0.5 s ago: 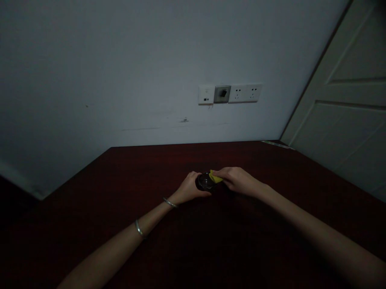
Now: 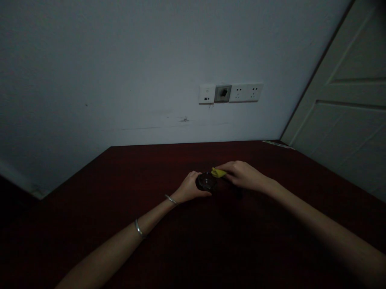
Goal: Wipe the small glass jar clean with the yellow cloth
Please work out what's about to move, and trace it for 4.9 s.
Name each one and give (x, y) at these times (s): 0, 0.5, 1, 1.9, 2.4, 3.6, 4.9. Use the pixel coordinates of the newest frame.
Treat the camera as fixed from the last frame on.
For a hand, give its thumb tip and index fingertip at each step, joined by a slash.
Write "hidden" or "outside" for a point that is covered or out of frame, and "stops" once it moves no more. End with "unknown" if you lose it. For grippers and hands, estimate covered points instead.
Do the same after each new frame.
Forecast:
yellow cloth with dark backing: (219, 173) (204, 175) (204, 175) (214, 176) (216, 182) (215, 182) (234, 179)
left hand: (210, 196)/(205, 177) (209, 196)/(204, 175) (209, 196)/(204, 177) (210, 196)/(204, 178) (211, 194)/(206, 177) (211, 196)/(205, 177) (212, 198)/(202, 164)
right hand: (226, 174)/(213, 172) (209, 176)/(197, 175) (210, 175)/(199, 175) (225, 180)/(212, 175) (229, 189)/(217, 181) (228, 189)/(214, 179) (232, 172)/(229, 168)

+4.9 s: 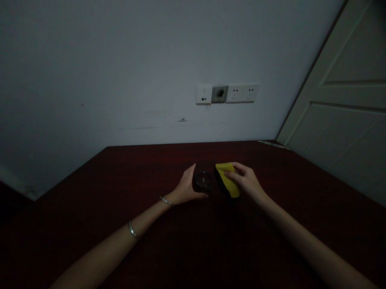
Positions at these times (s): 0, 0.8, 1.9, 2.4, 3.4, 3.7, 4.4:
small glass jar: (203, 181) (203, 181) (209, 179) (210, 180) stops
yellow cloth with dark backing: (227, 179) (196, 166) (201, 171) (199, 176) (202, 168) (201, 173) (200, 178)
left hand: (207, 197)/(197, 164) (197, 167)/(198, 159) (192, 175)/(205, 169) (190, 183)/(204, 176) (192, 173)/(203, 164) (195, 182)/(210, 176) (193, 188)/(209, 185)
right hand: (225, 172)/(223, 168) (217, 180)/(215, 164) (207, 188)/(207, 169) (207, 190)/(208, 171) stops

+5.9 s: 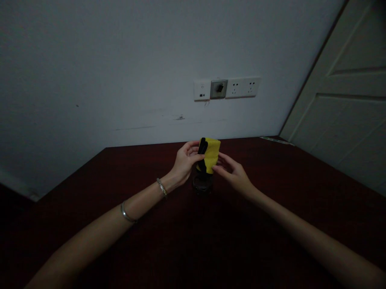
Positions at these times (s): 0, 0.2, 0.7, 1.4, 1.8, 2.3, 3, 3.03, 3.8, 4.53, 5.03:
small glass jar: (203, 184) (203, 184) (203, 184) (197, 185) (197, 185) (195, 186) (194, 185) (194, 185) (190, 185) (196, 184) (196, 184)
yellow cloth with dark backing: (209, 155) (209, 154) (205, 165) (195, 173) (202, 173) (206, 180) (205, 183) (205, 184) (196, 183) (205, 170) (196, 172)
left hand: (205, 157)/(201, 145) (206, 156)/(200, 143) (196, 194)/(192, 165) (202, 200)/(194, 168) (201, 201)/(190, 167) stops
right hand: (213, 168)/(212, 152) (210, 161)/(212, 148) (216, 171)/(203, 163) (206, 177)/(191, 178) (214, 175)/(197, 172) (219, 191)/(205, 177) (215, 203)/(202, 187) (214, 203)/(201, 187) (200, 202)/(190, 192) (219, 177)/(202, 171) (207, 176)/(192, 173)

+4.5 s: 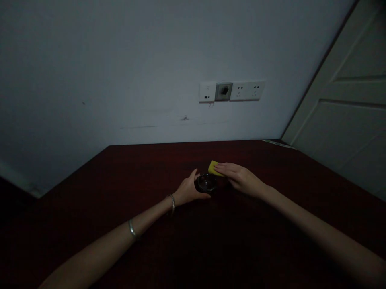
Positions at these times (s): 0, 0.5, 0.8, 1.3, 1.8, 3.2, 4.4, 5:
small glass jar: (206, 183) (206, 183) (206, 183) (206, 183) (208, 185) (212, 185) (214, 186) (218, 187)
yellow cloth with dark backing: (215, 169) (206, 171) (214, 174) (218, 180) (234, 180) (202, 169) (210, 189) (209, 186)
right hand: (229, 177)/(213, 170) (217, 176)/(203, 172) (227, 180)/(210, 172) (233, 193)/(215, 184) (241, 183)/(234, 174) (212, 201)/(212, 166) (211, 199)/(210, 172) (212, 200)/(210, 174)

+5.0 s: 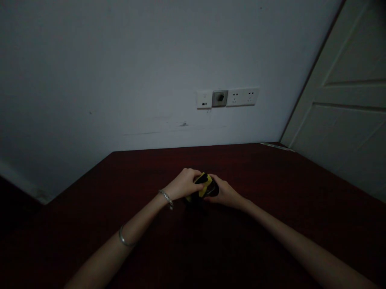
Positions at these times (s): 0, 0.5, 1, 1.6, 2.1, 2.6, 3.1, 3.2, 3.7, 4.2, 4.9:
small glass jar: (212, 189) (210, 187) (204, 187) (200, 183) (204, 183) (207, 185) (206, 176) (207, 172) (203, 172) stops
yellow cloth with dark backing: (202, 186) (195, 197) (189, 176) (201, 161) (228, 157) (223, 163) (224, 160) (223, 158) (219, 156) (215, 162) (211, 165)
left hand: (203, 185)/(205, 184) (197, 193)/(194, 195) (190, 171)/(193, 167) (199, 158)/(200, 151) (210, 196)/(205, 169) (209, 202)/(209, 176) (215, 190)/(207, 168) (214, 187)/(205, 165) (214, 187)/(203, 159) stops
right hand: (206, 200)/(205, 176) (206, 200)/(205, 175) (204, 203)/(204, 170) (197, 169)/(196, 160) (224, 156)/(224, 155) (220, 164)/(219, 162) (225, 165)/(217, 151) (226, 164)/(217, 146) (226, 163)/(211, 143) (228, 169)/(207, 153) (230, 169)/(203, 155)

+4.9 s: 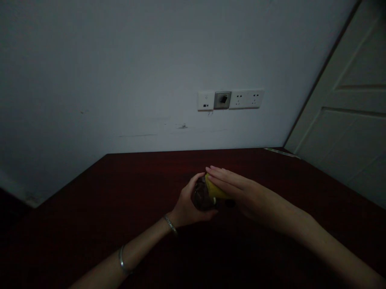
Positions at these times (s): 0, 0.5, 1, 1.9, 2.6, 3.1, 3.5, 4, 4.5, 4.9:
yellow cloth with dark backing: (216, 189) (215, 192) (212, 194) (213, 196) (213, 191) (212, 193) (215, 189) (214, 193) (219, 193) (228, 195)
left hand: (216, 212)/(204, 173) (216, 214)/(205, 174) (213, 212)/(202, 173) (210, 210)/(199, 174) (215, 213)/(203, 175) (217, 217)/(204, 175) (217, 217)/(205, 176) (220, 220)/(204, 176) (218, 213)/(201, 172) (222, 222)/(202, 177)
right hand: (239, 194)/(206, 176) (238, 196)/(205, 179) (235, 194)/(202, 179) (240, 198)/(202, 184) (234, 200)/(205, 178) (217, 204)/(203, 184) (217, 197)/(205, 178) (217, 202)/(203, 183) (220, 203)/(212, 184) (221, 184)/(213, 171)

